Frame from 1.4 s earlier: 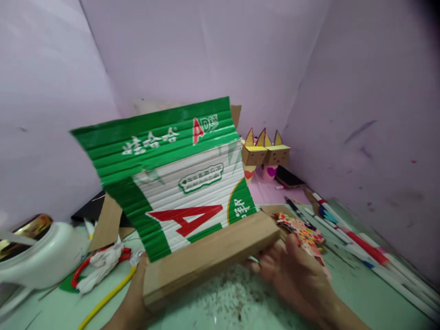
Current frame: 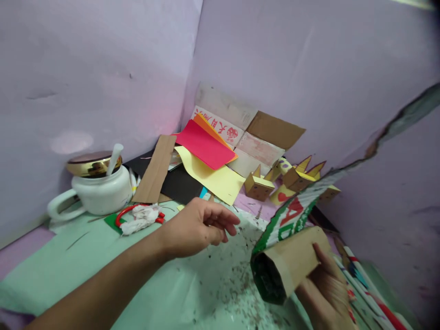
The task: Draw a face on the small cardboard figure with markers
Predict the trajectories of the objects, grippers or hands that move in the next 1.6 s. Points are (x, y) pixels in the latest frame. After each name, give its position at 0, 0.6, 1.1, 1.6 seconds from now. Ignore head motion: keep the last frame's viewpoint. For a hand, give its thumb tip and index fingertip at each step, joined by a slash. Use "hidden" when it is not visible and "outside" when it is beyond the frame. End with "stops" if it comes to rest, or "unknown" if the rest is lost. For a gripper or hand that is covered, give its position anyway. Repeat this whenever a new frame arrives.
green and white printed cardboard sheet: (302, 204) (314, 186) (312, 188) (315, 182)
rolled brown cardboard tube: (292, 263) (292, 263) (298, 258) (305, 253)
scissors with red and yellow handles: (148, 222) (163, 228) (167, 224) (178, 160)
left hand: (225, 237)/(240, 225) (150, 241)/(162, 234) (163, 233)/(173, 222) (182, 167)/(182, 155)
right hand: (306, 241)/(298, 232) (309, 247)/(305, 229) (319, 245)/(317, 229) (324, 246)/(324, 232)

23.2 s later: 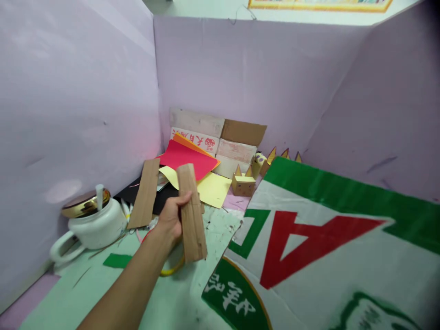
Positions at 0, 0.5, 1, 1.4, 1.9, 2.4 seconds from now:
rolled brown cardboard tube: (192, 213) (212, 244) (210, 229) (228, 225) (230, 244) (259, 219)
left hand: (195, 196)/(197, 198) (215, 223)/(220, 227) (211, 213)/(212, 211) (211, 226)/(209, 205) (210, 254)/(213, 230) (206, 234)/(205, 217)

